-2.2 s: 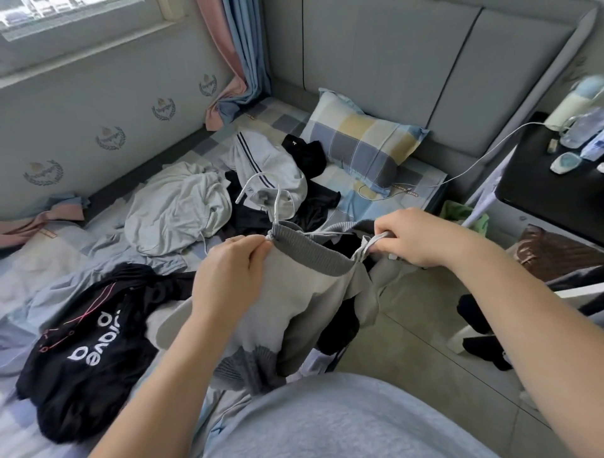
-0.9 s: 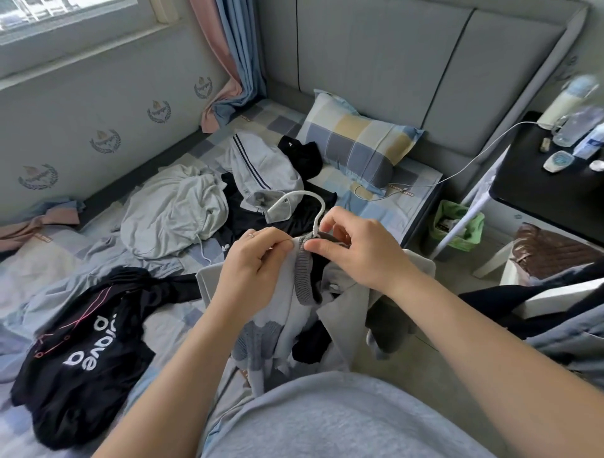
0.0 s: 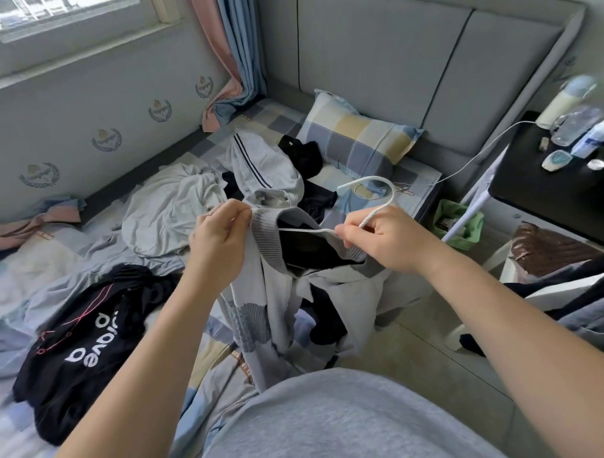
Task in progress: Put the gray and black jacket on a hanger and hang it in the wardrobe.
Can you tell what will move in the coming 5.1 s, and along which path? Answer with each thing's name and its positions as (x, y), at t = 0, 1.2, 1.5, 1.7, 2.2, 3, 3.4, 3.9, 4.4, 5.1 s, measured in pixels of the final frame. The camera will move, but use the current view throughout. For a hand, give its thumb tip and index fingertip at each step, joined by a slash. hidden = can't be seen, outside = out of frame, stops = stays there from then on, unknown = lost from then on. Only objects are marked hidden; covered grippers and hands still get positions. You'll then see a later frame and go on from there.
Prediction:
gray and black jacket: (311, 297) (354, 294) (355, 299) (358, 295) (341, 306) (338, 307) (336, 311) (321, 293) (318, 279) (314, 281)
white plastic hanger: (340, 231) (420, 228) (428, 215) (426, 214) (410, 232) (394, 243) (382, 241) (325, 216) (298, 217) (303, 207)
left hand: (244, 210)/(256, 219) (285, 222)/(279, 196) (286, 244)/(269, 196) (275, 231)/(277, 206) (269, 219)/(272, 240) (275, 224)/(276, 230) (276, 251)/(280, 238) (252, 228)/(250, 233) (232, 237)/(235, 235) (235, 228)/(238, 231)
right hand: (338, 225)/(358, 249) (396, 222)/(405, 254) (404, 206)/(411, 239) (406, 208)/(412, 237) (391, 227)/(398, 254) (374, 237)/(395, 267) (366, 238)/(372, 264) (387, 273)/(384, 256) (428, 214)/(418, 220) (407, 232)/(400, 239)

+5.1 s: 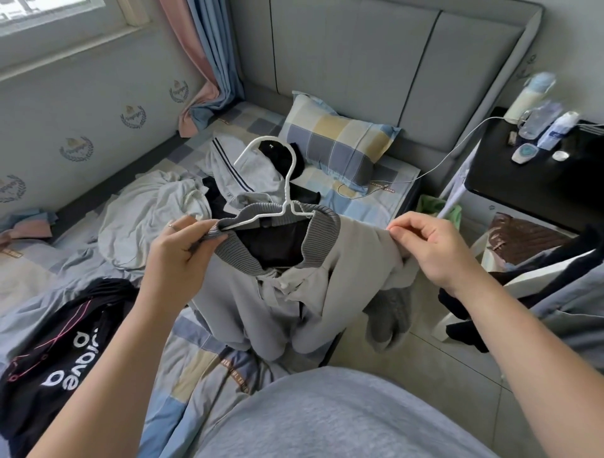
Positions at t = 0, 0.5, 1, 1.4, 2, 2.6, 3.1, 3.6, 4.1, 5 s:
gray and black jacket: (302, 283) (302, 281) (292, 276) (301, 267) (341, 298) outside outside outside outside hidden
white plastic hanger: (287, 210) (285, 205) (259, 197) (261, 191) (377, 238) outside hidden hidden hidden hidden
left hand: (219, 234)/(221, 237) (218, 233)/(224, 240) (200, 229)/(196, 238) (207, 230)/(199, 245) (291, 245)/(295, 237) (537, 297)/(537, 289) outside outside unknown
right hand: (390, 229)/(384, 236) (398, 201)/(384, 208) (400, 236)/(404, 234) (416, 196)/(406, 207) (398, 252)/(386, 265) outside outside unknown

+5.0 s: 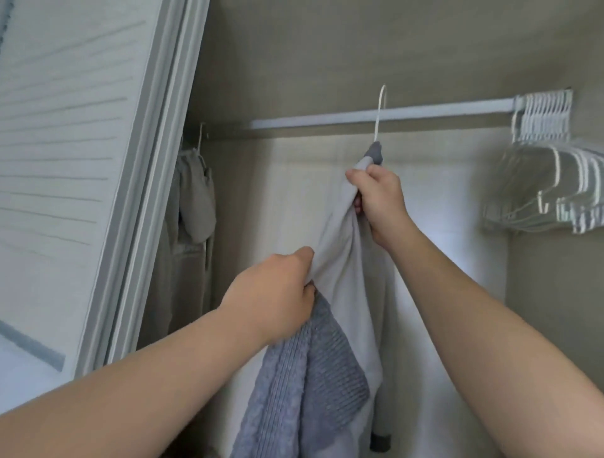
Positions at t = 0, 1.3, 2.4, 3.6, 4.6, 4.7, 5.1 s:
gray and black jacket: (335, 316) (341, 266) (224, 248) (242, 259) hidden hidden hidden
white plastic hanger: (376, 140) (373, 133) (237, 143) (238, 165) hidden hidden hidden
left hand: (311, 279)/(299, 277) (307, 268)/(305, 247) (199, 239)/(214, 213) (85, 367)/(62, 311) unknown
right hand: (349, 174)/(362, 186) (343, 165)/(353, 168) (237, 176)/(238, 183) (175, 330)/(165, 281) unknown

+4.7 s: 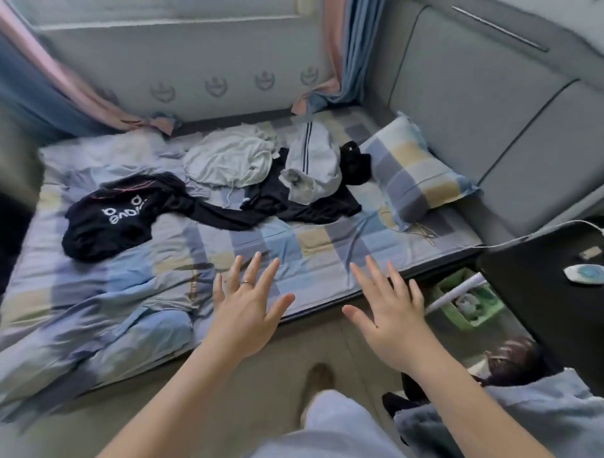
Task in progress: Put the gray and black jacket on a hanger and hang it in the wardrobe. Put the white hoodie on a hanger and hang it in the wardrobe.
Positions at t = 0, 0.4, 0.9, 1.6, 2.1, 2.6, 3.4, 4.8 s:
white hoodie: (231, 157) (231, 157) (231, 157) (231, 157) (231, 157) (228, 164) (220, 220) (237, 221)
left hand: (289, 293)/(277, 256) (234, 227)/(224, 211) (212, 192)/(203, 183) (188, 189)/(186, 183) (210, 181)/(206, 167) (208, 177)/(208, 177) (216, 260)/(215, 267) (215, 199)/(208, 191)
right hand: (350, 302)/(354, 260) (284, 226)/(288, 201) (250, 182)/(251, 164) (213, 189)/(218, 178) (213, 185)/(215, 169) (217, 177)/(219, 176) (230, 259)/(236, 265) (229, 193)/(234, 177)

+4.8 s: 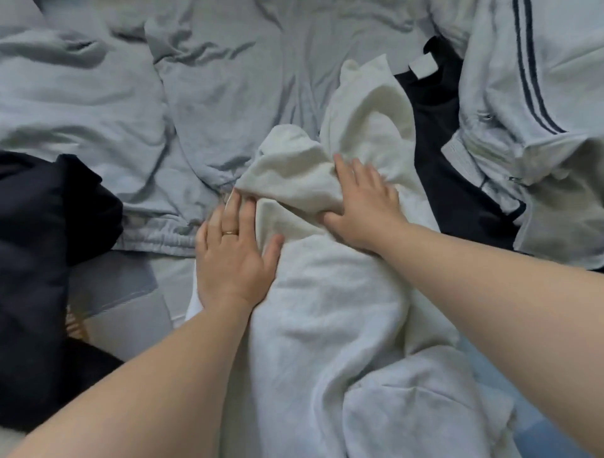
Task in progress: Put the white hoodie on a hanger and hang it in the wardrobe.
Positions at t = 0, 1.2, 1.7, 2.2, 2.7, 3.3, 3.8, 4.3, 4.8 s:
white hoodie: (335, 293) (346, 334) outside hidden hidden hidden hidden hidden hidden
left hand: (276, 236)/(246, 199) (274, 246)/(257, 218) outside unknown
right hand: (320, 213)/(338, 150) (362, 264)/(367, 272) outside unknown

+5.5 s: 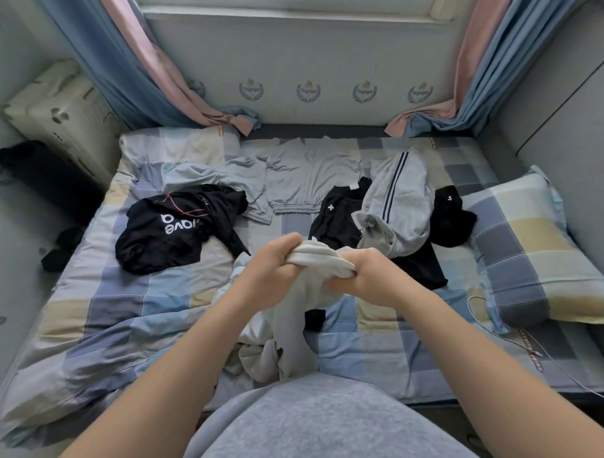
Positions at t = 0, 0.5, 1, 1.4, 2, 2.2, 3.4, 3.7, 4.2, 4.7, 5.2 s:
white hoodie: (288, 307) (282, 288) (311, 292) (314, 290) (302, 281) (302, 284) (295, 315) (298, 308) (313, 319) (329, 317) (302, 306)
left hand: (305, 259)/(299, 265) (254, 222)/(257, 228) (331, 280)/(329, 263) (305, 259)/(298, 284) (297, 229)/(303, 256) (289, 222)/(281, 257) (289, 246)/(305, 252) (287, 227)/(308, 232) (291, 264)/(280, 255) (303, 283)/(306, 293) (290, 237)/(301, 238)
right hand: (328, 283)/(335, 284) (334, 266)/(334, 266) (344, 210)/(330, 235) (364, 211)/(379, 199) (324, 268)/(330, 277) (340, 252)/(348, 274) (326, 293)/(329, 272) (310, 318)/(309, 308) (352, 260)/(355, 274) (358, 238)/(355, 244) (304, 347)/(320, 320)

